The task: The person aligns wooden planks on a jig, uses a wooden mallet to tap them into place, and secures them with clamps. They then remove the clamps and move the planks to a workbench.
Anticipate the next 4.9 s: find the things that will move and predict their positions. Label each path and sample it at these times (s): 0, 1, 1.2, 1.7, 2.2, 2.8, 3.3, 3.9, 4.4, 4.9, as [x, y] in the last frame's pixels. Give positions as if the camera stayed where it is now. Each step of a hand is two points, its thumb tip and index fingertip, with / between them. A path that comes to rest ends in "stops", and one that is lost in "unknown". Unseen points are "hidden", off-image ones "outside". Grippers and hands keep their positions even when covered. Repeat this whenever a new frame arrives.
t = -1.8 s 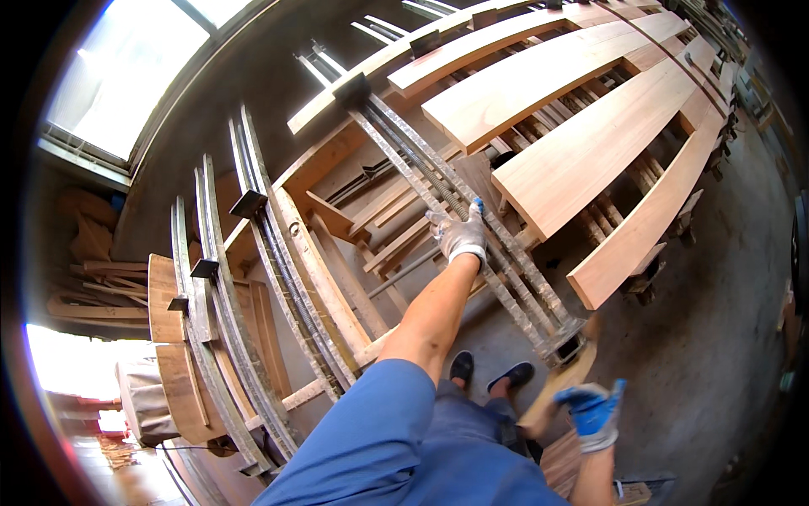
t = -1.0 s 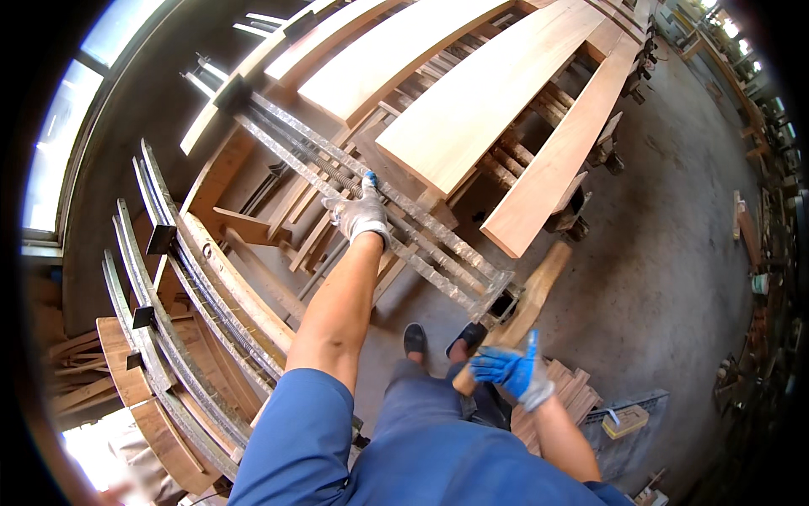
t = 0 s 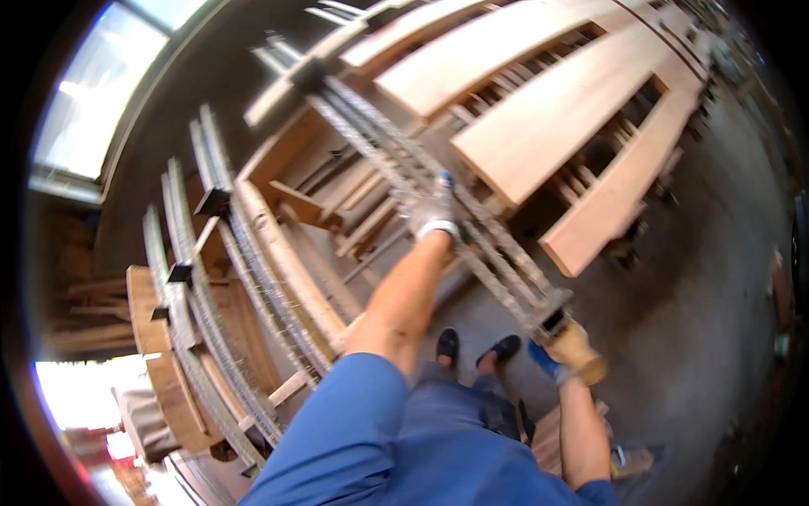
wooden crank handle: [574, 350] [560, 332] [567, 361] [552, 345] [572, 333] [537, 429] [484, 432] [450, 423] [454, 431] [472, 425]
long steel bar clamp: [257, 272] [257, 272] [257, 272] [257, 272] [257, 272] [287, 324] [305, 304] [290, 305] [283, 308] [288, 289]
long steel bar clamp: [427, 192] [424, 200] [423, 201] [421, 172] stops
left hand: [441, 177]/[385, 196] [434, 182]/[383, 198] [434, 183]/[381, 202] [423, 247]/[391, 239] [324, 406]/[320, 407] [364, 401]/[376, 395] [402, 373]/[414, 369] [406, 389]/[412, 391] [294, 321]/[298, 327] [272, 264]/[281, 274]
right hand: [565, 318]/[545, 315] [620, 283]/[592, 278] [642, 323]/[584, 341] [571, 285]/[545, 282] [599, 283]/[588, 289] [520, 418]/[528, 407] [462, 435]/[464, 403] [444, 443]/[451, 400] [443, 446]/[455, 403] [455, 429]/[463, 417]

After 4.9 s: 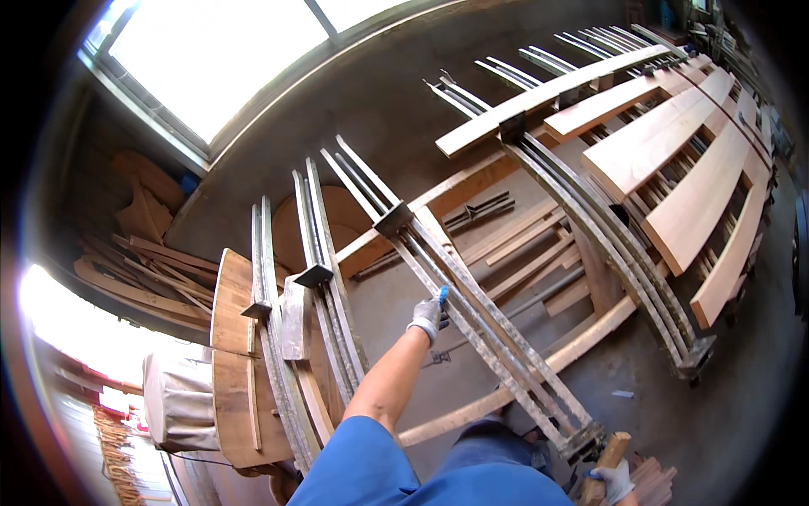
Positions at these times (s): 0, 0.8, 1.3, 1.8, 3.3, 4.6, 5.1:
wooden crank handle: [605, 466] [594, 459] [617, 470] [602, 483] [636, 457] [613, 447] [601, 456]
long steel bar clamp: [470, 316] [477, 309] [527, 299] [536, 314] [537, 327] stops
left hand: [441, 289]/[442, 301] [436, 260]/[449, 284] [488, 270]/[472, 280] [520, 302]/[502, 290] [594, 352]/[571, 318] stops
right hand: [592, 469]/[595, 460] [581, 461]/[587, 453] [609, 469]/[614, 462] [599, 465]/[607, 459] [646, 443]/[657, 430] [542, 496]/[549, 487] [665, 419]/[643, 411]

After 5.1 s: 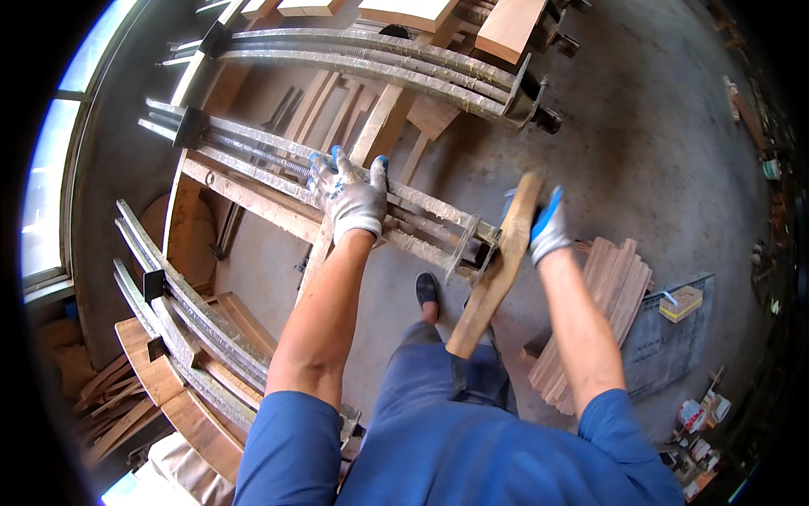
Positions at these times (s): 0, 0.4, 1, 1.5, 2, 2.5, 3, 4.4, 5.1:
wooden crank handle: [502, 266] [499, 266] [498, 267] [497, 273] [498, 276] [505, 257] [515, 249] [496, 268] [501, 280]
right hand: [553, 189]/[517, 193] [534, 272]/[467, 294] [540, 187]/[507, 198] [540, 280]/[481, 300] [536, 194]/[505, 200] [491, 306]/[451, 327] [581, 152]/[522, 175] [554, 259]/[484, 285] [529, 206]/[501, 214]

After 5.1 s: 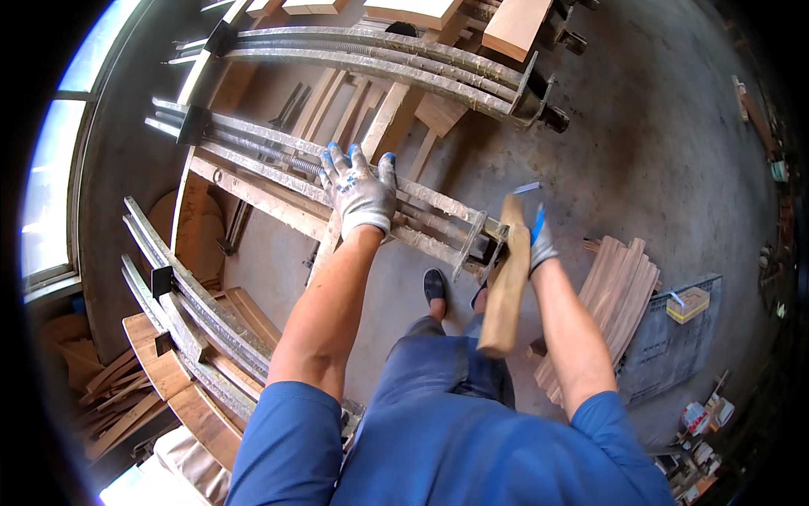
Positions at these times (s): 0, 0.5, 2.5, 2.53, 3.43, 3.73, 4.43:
wooden crank handle: [508, 278] [522, 245] [529, 247] [534, 255] [525, 241] [529, 239] [532, 260]
right hand: [537, 204]/[508, 212] [501, 294]/[466, 303] [521, 279]/[475, 287] [522, 266]/[481, 271] [603, 168]/[539, 176] [526, 272]/[472, 288] [526, 243]/[486, 248]

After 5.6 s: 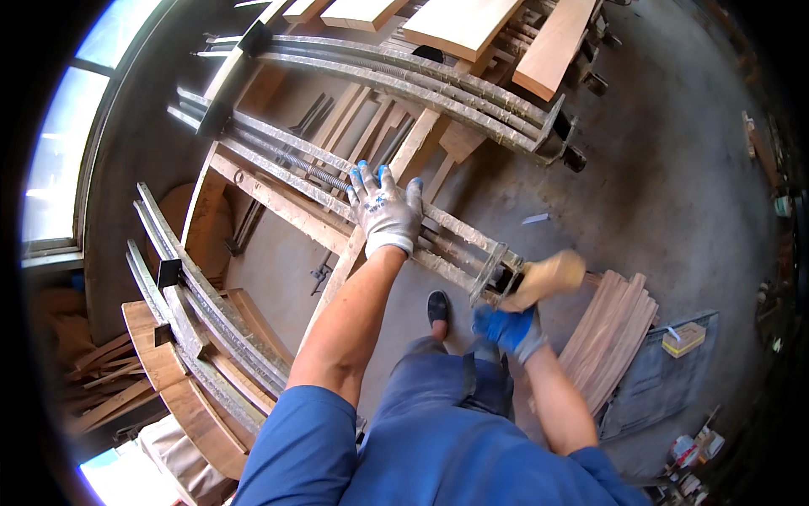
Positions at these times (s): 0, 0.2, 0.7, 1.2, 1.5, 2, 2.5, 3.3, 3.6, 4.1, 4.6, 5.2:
wooden crank handle: [541, 281] [526, 279] [507, 300] [519, 266] [505, 279] [503, 294] [520, 266] [519, 304] [520, 301] [528, 277] [519, 284] [522, 282]
long steel bar clamp: [346, 187] [345, 188] [337, 182] [340, 180] [339, 183] [341, 180] [343, 179] [333, 176] [326, 181] [319, 175] [341, 181] [343, 189]
right hand: [540, 280]/[496, 290] [601, 220]/[553, 217] [548, 272]/[506, 273] [522, 303]/[471, 318] [579, 228]/[534, 221] [540, 271]/[495, 273] [522, 301]/[469, 318] [559, 264]/[524, 255] [586, 264]/[544, 287] [602, 225]/[562, 231] [583, 230]/[545, 228] [607, 218]/[556, 209]

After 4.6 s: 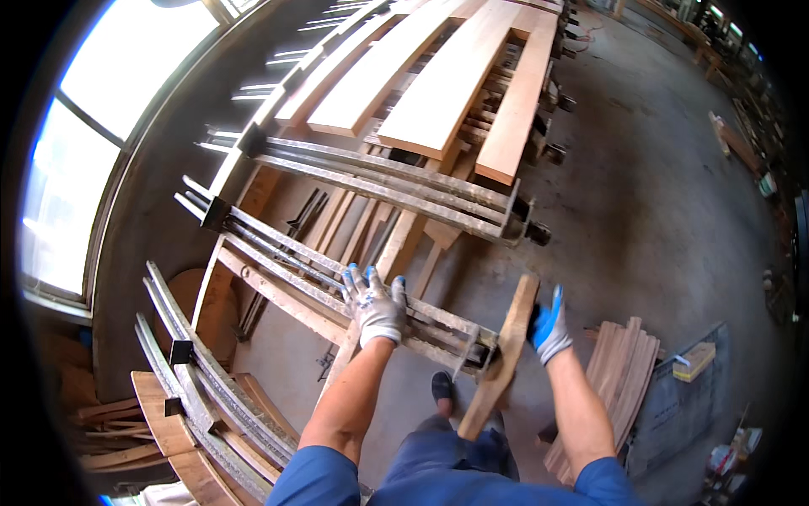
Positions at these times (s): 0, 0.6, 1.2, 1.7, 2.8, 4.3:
wooden crank handle: [503, 357] [505, 355] [506, 351] [501, 379] [526, 348] [500, 363]
right hand: [556, 295]/[520, 303] [576, 280]/[527, 283] [571, 278]/[522, 287] [539, 316]/[503, 322] [525, 357]/[487, 373] [549, 297]/[510, 307]

